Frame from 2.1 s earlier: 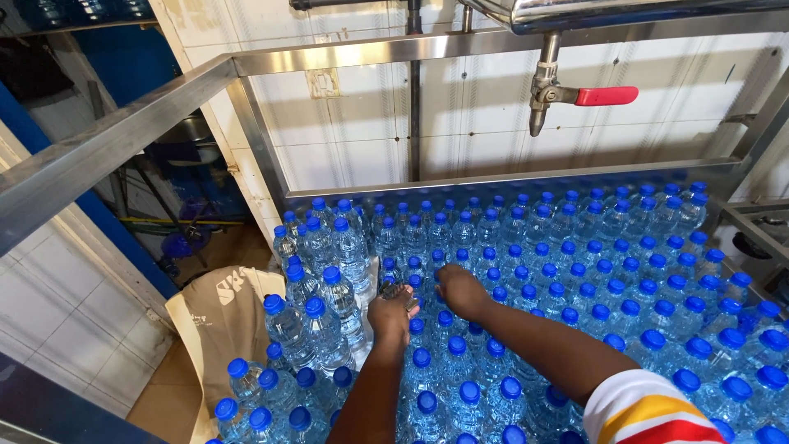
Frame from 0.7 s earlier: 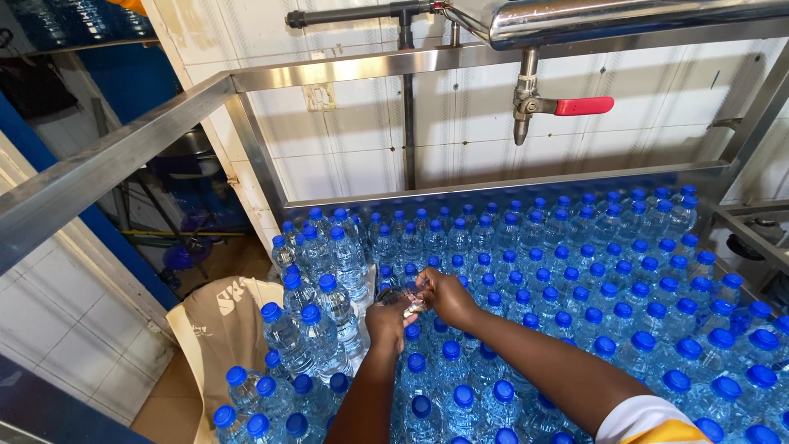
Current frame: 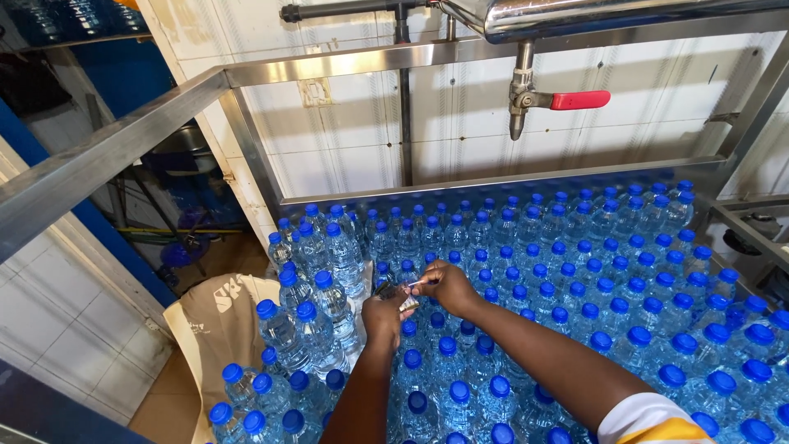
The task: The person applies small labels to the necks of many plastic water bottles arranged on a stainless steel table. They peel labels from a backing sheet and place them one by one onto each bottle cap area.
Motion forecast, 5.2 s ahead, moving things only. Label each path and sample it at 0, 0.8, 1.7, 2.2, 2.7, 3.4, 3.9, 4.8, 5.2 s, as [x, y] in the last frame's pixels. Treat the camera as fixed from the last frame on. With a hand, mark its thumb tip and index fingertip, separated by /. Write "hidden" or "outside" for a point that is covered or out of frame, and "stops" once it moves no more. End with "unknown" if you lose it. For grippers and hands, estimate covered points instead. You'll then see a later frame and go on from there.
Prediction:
stack of clear plastic neck labels: [394, 296] [391, 294] [398, 297] [397, 295] [400, 289] [612, 379] [610, 405] [465, 364] [453, 369]
clear plastic neck label: [418, 284] [443, 299] [429, 306] [429, 308] hidden hidden hidden hidden hidden
clear plastic neck label: hidden hidden hidden hidden hidden [639, 385] [649, 402] [473, 301] [458, 315]
left hand: [408, 291]/[403, 289] [407, 296]/[402, 298] [414, 293]/[409, 291] [412, 292]/[406, 290] [417, 283]/[405, 281] [652, 382]/[643, 376] [641, 399]/[630, 396] [482, 351]/[469, 345] [467, 352]/[459, 347]
right hand: [415, 291]/[417, 288] [441, 313]/[441, 313] [441, 330]/[432, 316] [441, 330]/[431, 319] [447, 321]/[438, 295] [644, 378]/[639, 377] [650, 395]/[649, 396] [476, 313]/[468, 306] [457, 327]/[456, 318]

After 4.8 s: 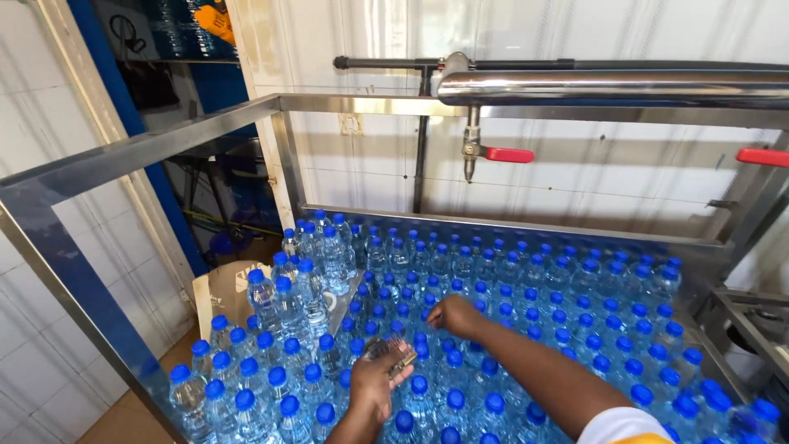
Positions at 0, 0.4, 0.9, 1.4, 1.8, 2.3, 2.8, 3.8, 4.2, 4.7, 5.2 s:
stack of clear plastic neck labels: [390, 354] [380, 356] [381, 342] [381, 334] [383, 330] [378, 329] [383, 331] [380, 330] stops
clear plastic neck label: [430, 318] [414, 327] hidden hidden hidden hidden hidden hidden hidden hidden hidden
clear plastic neck label: hidden hidden hidden hidden [400, 320] [401, 317] [429, 309] hidden hidden hidden hidden
clear plastic neck label: hidden hidden hidden hidden hidden hidden hidden hidden hidden [395, 322] [428, 292]
left hand: [405, 346]/[399, 342] [394, 345]/[392, 342] [393, 328]/[389, 328] [395, 321]/[387, 322] [396, 321]/[391, 318] [394, 323]/[391, 320] [392, 322]/[394, 322] [387, 321]/[388, 318] [392, 323]/[388, 320] [392, 323]/[390, 324] [384, 322]/[386, 320]
right hand: [431, 329]/[425, 322] [411, 338]/[412, 329] [428, 353]/[406, 325] [402, 334]/[395, 305] [405, 319]/[398, 314] [405, 316]/[400, 313] [428, 313]/[424, 311] [414, 338]/[414, 305] [395, 339]/[391, 318] [395, 320]/[398, 315] [431, 294]/[426, 291]

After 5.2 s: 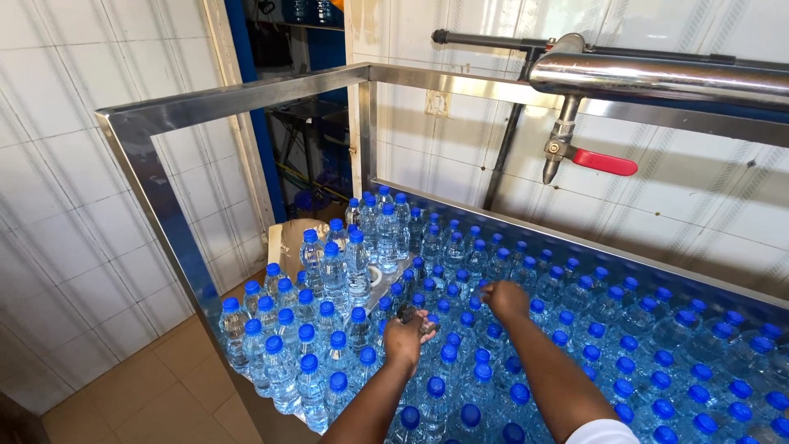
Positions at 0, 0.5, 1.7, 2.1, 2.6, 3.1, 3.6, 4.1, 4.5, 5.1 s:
clear plastic neck label: hidden hidden hidden hidden hidden hidden [434, 318] [489, 278] [488, 281] hidden
right hand: [482, 296]/[478, 292] [472, 294]/[475, 304] [443, 316]/[460, 288] [443, 316]/[462, 288] [460, 311]/[460, 290] [430, 332]/[427, 318] [437, 317]/[440, 315] [497, 272]/[484, 273] [489, 284]/[486, 284] [466, 289]/[478, 270]

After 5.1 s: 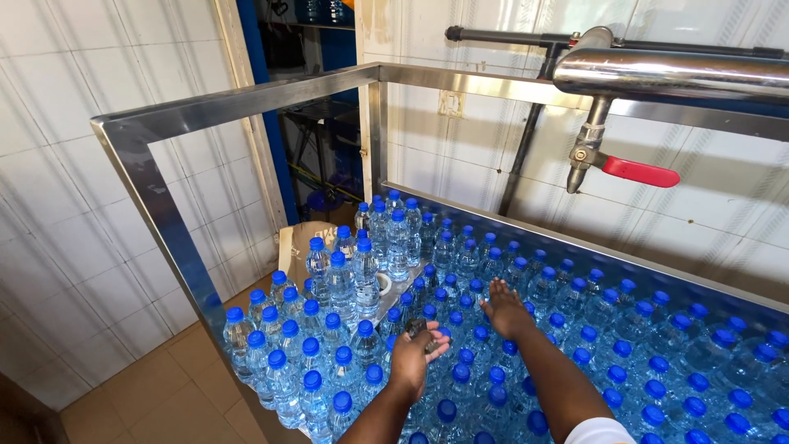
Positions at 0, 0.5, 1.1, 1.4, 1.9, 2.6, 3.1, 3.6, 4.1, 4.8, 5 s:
clear plastic neck label: hidden hidden [451, 324] [452, 337] [504, 365] hidden hidden hidden hidden hidden hidden
clear plastic neck label: hidden hidden hidden hidden hidden hidden hidden [451, 333] [471, 320] [510, 331] hidden
left hand: [430, 330]/[438, 324] [437, 322]/[439, 318] [448, 329]/[443, 324] [453, 333]/[451, 332] [450, 334]/[447, 330] [445, 328]/[445, 328] [453, 336]/[451, 332] [450, 334]/[450, 331] stops
right hand: [478, 299]/[491, 278] [439, 326]/[440, 314] [457, 326]/[448, 310] [458, 334]/[456, 337] [501, 369]/[493, 363] [501, 399]/[478, 359] [441, 353]/[449, 325] [445, 338]/[454, 330] [486, 313]/[472, 308] [508, 341]/[509, 337] [495, 333]/[496, 312]

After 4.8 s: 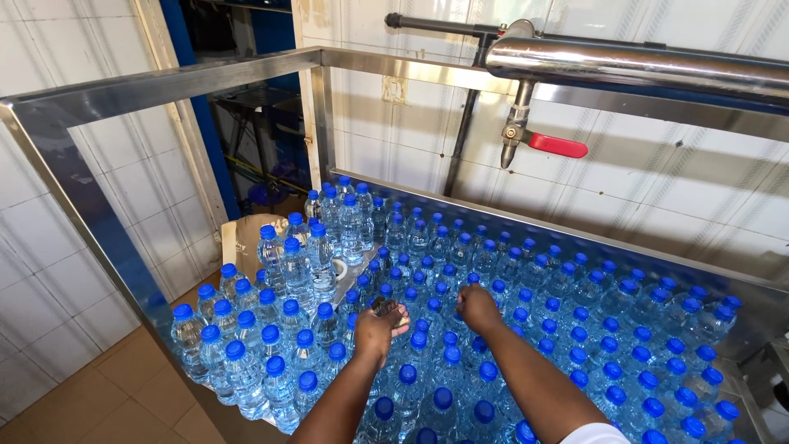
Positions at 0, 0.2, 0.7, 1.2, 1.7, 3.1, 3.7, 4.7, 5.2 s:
clear plastic neck label: hidden hidden hidden hidden [405, 303] [420, 314] [469, 288] hidden hidden
left hand: [403, 307]/[402, 305] [404, 311]/[401, 304] [401, 307]/[399, 301] [410, 308]/[408, 305] [407, 304]/[406, 304] [408, 313]/[403, 310] [404, 307]/[400, 304] [394, 305]/[388, 300] [395, 300]/[388, 294]
right hand: [459, 309]/[460, 305] [447, 302]/[447, 284] [429, 300]/[445, 285] [406, 319]/[403, 307] [410, 304]/[405, 290] [434, 306]/[419, 303] [469, 289]/[466, 286] [412, 294]/[413, 266] [395, 305]/[395, 293]

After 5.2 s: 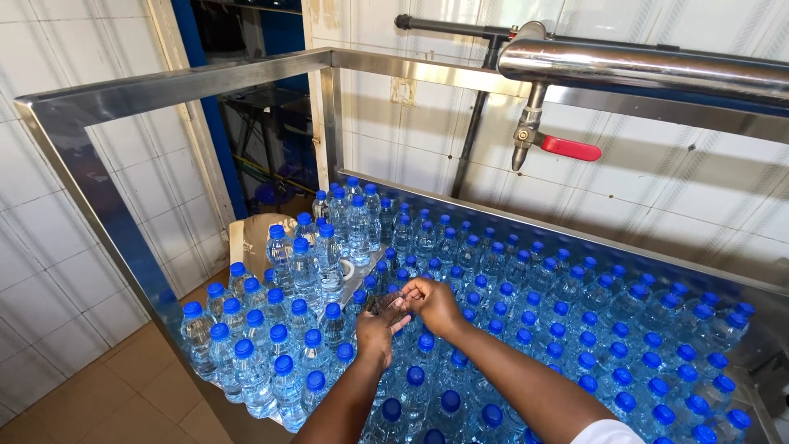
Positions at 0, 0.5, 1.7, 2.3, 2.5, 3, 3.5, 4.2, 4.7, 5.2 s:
stack of clear plastic neck labels: [387, 307] [386, 308] [388, 311] [389, 312] [390, 312] [386, 304] [395, 320] outside outside [548, 420]
clear plastic neck label: [402, 300] [405, 302] [482, 276] hidden hidden hidden hidden hidden hidden hidden
clear plastic neck label: hidden hidden hidden hidden hidden hidden hidden outside outside [600, 441]
left hand: [401, 300]/[394, 294] [402, 301]/[377, 293] [399, 302]/[402, 301] [400, 302]/[404, 302] [400, 302]/[404, 302] [397, 293]/[395, 291] [411, 308]/[405, 302] outside outside [578, 427]/[572, 419]
right hand: [401, 306]/[401, 293] [405, 305]/[403, 298] [482, 277]/[481, 277] [469, 281]/[479, 257] [460, 289]/[474, 265] [459, 276]/[471, 248] [447, 293]/[454, 266] outside outside [617, 432]/[593, 441]

